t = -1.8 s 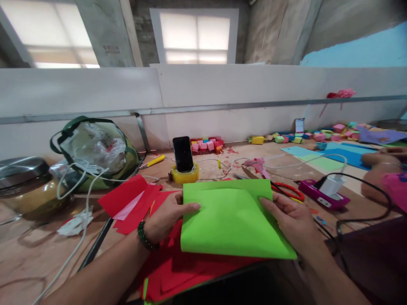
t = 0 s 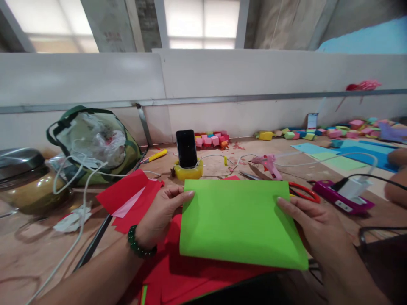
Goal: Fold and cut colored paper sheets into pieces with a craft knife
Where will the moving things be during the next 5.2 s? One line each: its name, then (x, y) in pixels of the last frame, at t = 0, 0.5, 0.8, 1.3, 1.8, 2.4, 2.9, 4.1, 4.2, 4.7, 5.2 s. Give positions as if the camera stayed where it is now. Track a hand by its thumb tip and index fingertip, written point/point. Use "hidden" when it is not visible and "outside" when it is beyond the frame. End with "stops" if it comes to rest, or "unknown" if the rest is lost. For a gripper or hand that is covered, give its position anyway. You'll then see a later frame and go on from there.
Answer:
lime green paper sheet: (238, 224) (239, 227) (243, 230) (242, 227) (238, 225) (239, 223) (236, 223) (219, 216) (218, 219) (214, 217) (215, 218)
left hand: (199, 194)/(197, 196) (200, 197)/(193, 202) (202, 197)/(196, 203) (201, 196)/(194, 203) (199, 194)/(189, 203) (197, 192)/(185, 205) (196, 191)/(184, 202) (186, 192)/(174, 200) (185, 195)/(173, 202) (181, 205)/(170, 207) (183, 205)/(191, 195)
right hand: (275, 201)/(274, 202) (283, 206)/(280, 215) (287, 206)/(282, 215) (279, 203)/(279, 205) (277, 199)/(273, 202) (275, 197)/(274, 202) (276, 197)/(272, 204) (246, 191)/(259, 204) (240, 192)/(256, 203) (234, 200)/(247, 207) (234, 199)/(239, 195)

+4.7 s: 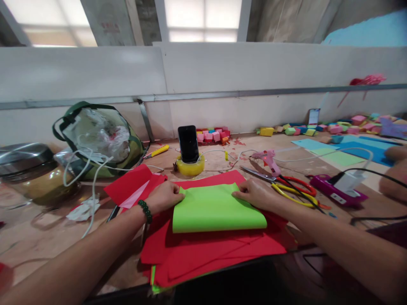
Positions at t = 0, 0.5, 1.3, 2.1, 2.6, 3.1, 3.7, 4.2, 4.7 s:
lime green paper sheet: (215, 208) (215, 209) (220, 213) (218, 215) (216, 217) (216, 215) (214, 213) (213, 215) (214, 217)
left hand: (183, 197)/(173, 199) (186, 197)/(193, 188) (223, 214)/(217, 204) (229, 223)/(226, 198) (228, 242)/(226, 200) (214, 255)/(222, 227) outside/(210, 242) outside/(201, 251) (188, 300)/(176, 252)
right hand: (234, 192)/(246, 199) (234, 192)/(239, 189) (234, 193)/(235, 188) (238, 223)/(228, 203) (240, 241)/(222, 241) (241, 247)/(220, 240) (226, 258)/(214, 246) (257, 247)/(246, 249) (284, 246)/(264, 243)

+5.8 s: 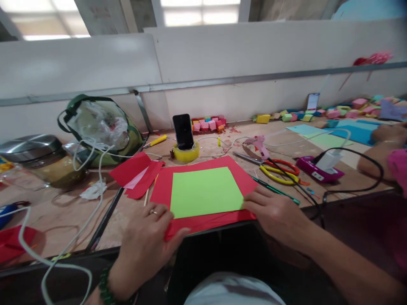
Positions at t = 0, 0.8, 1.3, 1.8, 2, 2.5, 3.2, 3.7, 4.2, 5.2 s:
lime green paper sheet: (205, 191) (209, 192) (208, 193) (206, 195) (207, 195) (218, 192) (222, 173) (219, 174) (217, 175) (203, 191)
green craft knife: (276, 190) (274, 189) (307, 186) (275, 180) (271, 176) (271, 178) (271, 182) stops
left hand: (189, 229)/(178, 219) (192, 223)/(188, 218) (213, 198)/(205, 184) (209, 188)/(200, 172) (207, 184)/(196, 173) (209, 172)/(205, 167) (190, 157)/(192, 159) (190, 158)/(192, 160) (188, 158)/(190, 159) (181, 182)/(179, 176)
right hand: (249, 206)/(236, 210) (277, 193)/(275, 189) (313, 192)/(311, 193) (287, 187)/(284, 188) (275, 181)/(275, 180) (242, 170)/(237, 155) (252, 156)/(251, 155) (255, 152)/(254, 163) (254, 150)/(257, 164) (225, 174)/(232, 180)

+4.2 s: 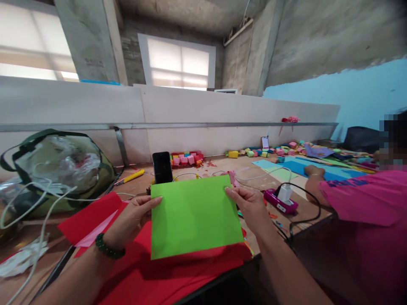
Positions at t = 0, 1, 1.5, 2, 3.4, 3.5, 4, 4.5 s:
lime green paper sheet: (194, 217) (180, 236) stops
left hand: (164, 200)/(166, 201) (154, 228)/(153, 220) (194, 242)/(203, 233) (195, 261)/(208, 237) (190, 254)/(205, 233) (189, 253)/(205, 233) (189, 253)/(205, 233) (193, 263)/(207, 236)
right hand: (225, 190)/(229, 202) (203, 212)/(210, 219) (203, 213)/(208, 220) (204, 213)/(205, 207) (201, 269)/(199, 278) (206, 270)/(206, 279) (231, 251)/(238, 264) (227, 258)/(217, 264)

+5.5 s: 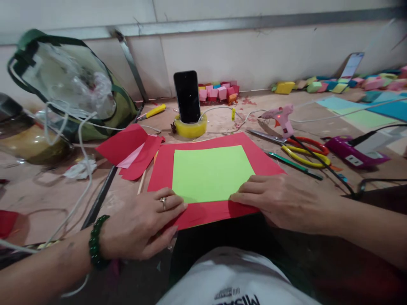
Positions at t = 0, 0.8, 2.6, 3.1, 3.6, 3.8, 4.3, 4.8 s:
lime green paper sheet: (211, 174) (209, 174) (220, 176) (213, 177) (218, 180) (220, 182) (222, 181) (224, 182)
green craft knife: (294, 165) (294, 165) (290, 162) (316, 165) (292, 175) (289, 186) (304, 198) (310, 207)
left hand: (175, 222)/(189, 212) (189, 240)/(180, 208) (191, 221)/(191, 195) (226, 175)/(218, 150) (230, 155)/(220, 155) (230, 154)/(220, 154) (230, 153)/(220, 154) (242, 197)/(253, 172)

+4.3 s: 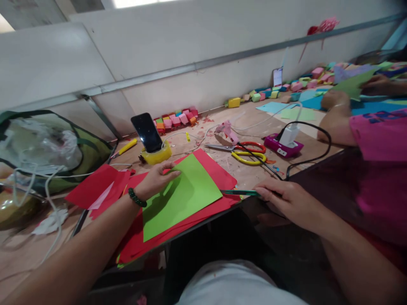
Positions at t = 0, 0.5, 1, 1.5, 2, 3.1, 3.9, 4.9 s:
lime green paper sheet: (181, 197) (181, 198) (182, 197) (183, 197) (184, 197) (192, 193) stops
green craft knife: (249, 193) (254, 200) (251, 202) (246, 203) (247, 205) (248, 203) (242, 199) (241, 207)
left hand: (181, 172)/(176, 174) (197, 207)/(205, 182) unknown
right hand: (257, 189)/(256, 197) (254, 203)/(256, 203) (254, 203)/(256, 205) (251, 206)/(252, 206) (251, 205)/(252, 206) (254, 203)/(256, 205) (249, 200)/(254, 201) (249, 207)/(252, 208)

